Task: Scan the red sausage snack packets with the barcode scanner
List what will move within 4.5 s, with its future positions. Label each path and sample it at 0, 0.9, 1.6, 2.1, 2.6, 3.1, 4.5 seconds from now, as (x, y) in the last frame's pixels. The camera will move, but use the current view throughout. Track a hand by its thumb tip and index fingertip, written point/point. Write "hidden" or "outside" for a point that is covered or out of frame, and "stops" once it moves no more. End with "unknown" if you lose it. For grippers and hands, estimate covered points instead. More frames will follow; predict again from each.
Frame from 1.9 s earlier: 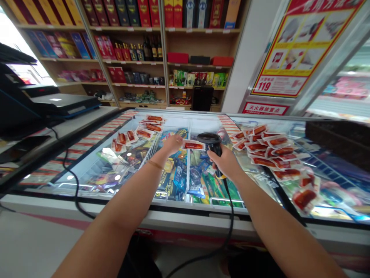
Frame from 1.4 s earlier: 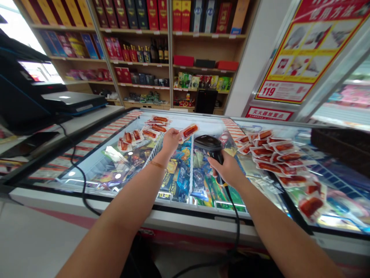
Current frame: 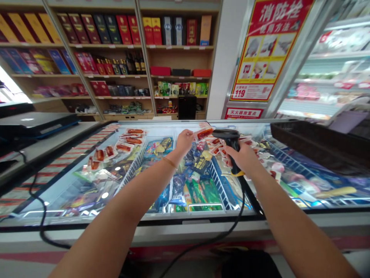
black barcode scanner: (228, 139) (214, 139) (181, 153) (182, 154) (181, 155) (179, 155) (174, 158)
red sausage snack packet: (123, 148) (123, 148) (142, 155) (156, 160) (156, 167) (159, 152) (158, 145)
left hand: (195, 136)/(193, 136) (179, 143)/(179, 139) unknown
right hand: (223, 148)/(227, 150) (203, 146)/(207, 147) (180, 164)/(184, 163) (181, 164)/(185, 164) (181, 165)/(184, 165) (179, 166)/(183, 165) (174, 170)/(178, 169)

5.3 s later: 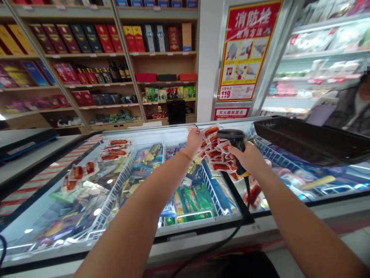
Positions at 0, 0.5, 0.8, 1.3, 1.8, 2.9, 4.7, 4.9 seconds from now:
black barcode scanner: (233, 139) (221, 142) (181, 145) (173, 160) (171, 162) (150, 174) (235, 142) (212, 142)
red sausage snack packet: (91, 168) (91, 168) (91, 168) (92, 168) (129, 174) (138, 161) (211, 137) (212, 138)
left hand: (206, 133)/(206, 132) (189, 142)/(188, 136) (138, 157)/(132, 150) (113, 167)/(102, 166) (127, 170)/(117, 168) (133, 159)/(134, 159) (209, 133)/(207, 131) (178, 143)/(177, 141)
right hand: (227, 148)/(232, 150) (216, 150)/(220, 151) (177, 154)/(182, 154) (171, 170)/(177, 170) (171, 172)/(175, 173) (150, 189)/(155, 185) (228, 148)/(232, 150) (206, 150)/(211, 153)

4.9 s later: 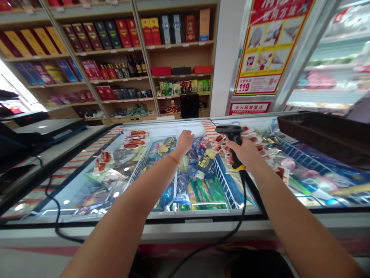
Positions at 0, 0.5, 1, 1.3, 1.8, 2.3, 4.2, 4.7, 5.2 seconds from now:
black barcode scanner: (231, 134) (191, 144) (191, 149) (189, 151) (181, 155) (180, 157) (197, 137) (189, 150) (189, 150)
red sausage snack packet: (106, 157) (105, 158) (140, 161) (165, 149) (166, 143) (167, 144) hidden hidden hidden
red sausage snack packet: (101, 165) (101, 165) (101, 165) (101, 165) (101, 165) (101, 165) (101, 165) (110, 173) (157, 157)
left hand: (193, 136)/(192, 133) (112, 156)/(109, 158) (146, 156)/(140, 146) (165, 145)/(161, 146) (164, 146)/(162, 148) (166, 146)/(162, 149) (135, 147)/(132, 144) (118, 164)/(113, 166) (153, 151)/(148, 155)
right hand: (224, 142)/(229, 145) (188, 153)/(192, 153) (189, 159)/(193, 159) (187, 162)/(192, 161) (180, 167)/(185, 166) (179, 169)/(183, 167) (193, 144)/(197, 146) (185, 155)/(188, 155) (185, 156)/(188, 156)

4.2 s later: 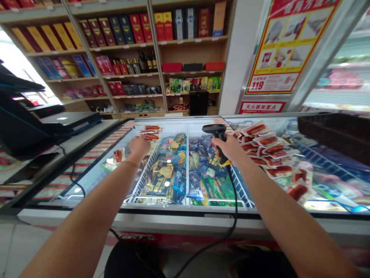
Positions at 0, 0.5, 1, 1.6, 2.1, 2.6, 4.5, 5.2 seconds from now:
black barcode scanner: (217, 133) (206, 146) (206, 145) (195, 148) (193, 150) (195, 148) (206, 136) (207, 135)
red sausage snack packet: (118, 156) (126, 164) (173, 152) (176, 145) (177, 148) (178, 143) hidden hidden
left hand: (150, 141)/(146, 138) (134, 156)/(129, 158) (168, 146)/(163, 149) (173, 142)/(171, 143) (174, 148)/(174, 145) (178, 150)/(176, 141) unknown
right hand: (212, 140)/(216, 142) (202, 151)/(205, 151) (202, 151)/(205, 152) (192, 158)/(196, 157) (191, 160)/(195, 160) (192, 158)/(197, 158) (202, 146)/(204, 147) (203, 144)/(205, 145)

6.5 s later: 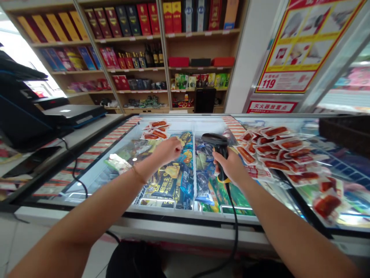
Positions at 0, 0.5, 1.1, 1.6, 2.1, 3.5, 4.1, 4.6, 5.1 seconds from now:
black barcode scanner: (217, 144) (216, 145) (212, 148) (208, 150) (200, 153) (236, 130) (223, 140) (213, 146) (210, 147)
red sausage snack packet: hidden (181, 156) (184, 153) (182, 139) (184, 136) hidden hidden hidden hidden
red sausage snack packet: hidden (159, 134) (159, 134) (159, 134) (159, 134) (159, 134) (164, 136) (170, 143) (177, 152)
left hand: (177, 148)/(177, 150) (177, 143)/(170, 143) (186, 164)/(178, 160) (175, 144)/(176, 147) (173, 141)/(175, 142) unknown
right hand: (213, 153)/(216, 154) (212, 153)/(215, 154) (208, 157)/(211, 157) (205, 160)/(209, 161) (199, 168)/(202, 166) (230, 139)/(230, 141) (217, 148)/(220, 151) (210, 156)/(214, 157) (208, 158)/(211, 158)

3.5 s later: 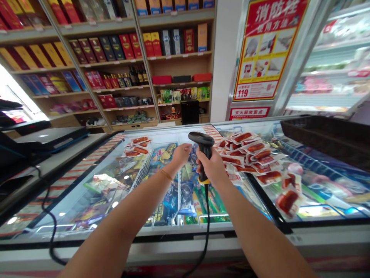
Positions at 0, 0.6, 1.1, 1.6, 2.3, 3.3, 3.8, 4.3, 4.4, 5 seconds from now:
black barcode scanner: (202, 142) (194, 152) (186, 158) (184, 160) (180, 164) (175, 167) (237, 142) (251, 147) (231, 146) (176, 161)
red sausage snack packet: (140, 150) (145, 152) (150, 159) (156, 167) hidden (159, 155) (212, 154) (230, 160) hidden hidden
right hand: (197, 151)/(200, 152) (188, 160)/(194, 162) (183, 168)/(189, 168) (182, 170)/(187, 170) (179, 176)/(184, 175) (175, 181)/(179, 178) (231, 152)/(238, 155) (244, 156)/(249, 160) (225, 155)/(230, 157) (172, 168)/(176, 168)

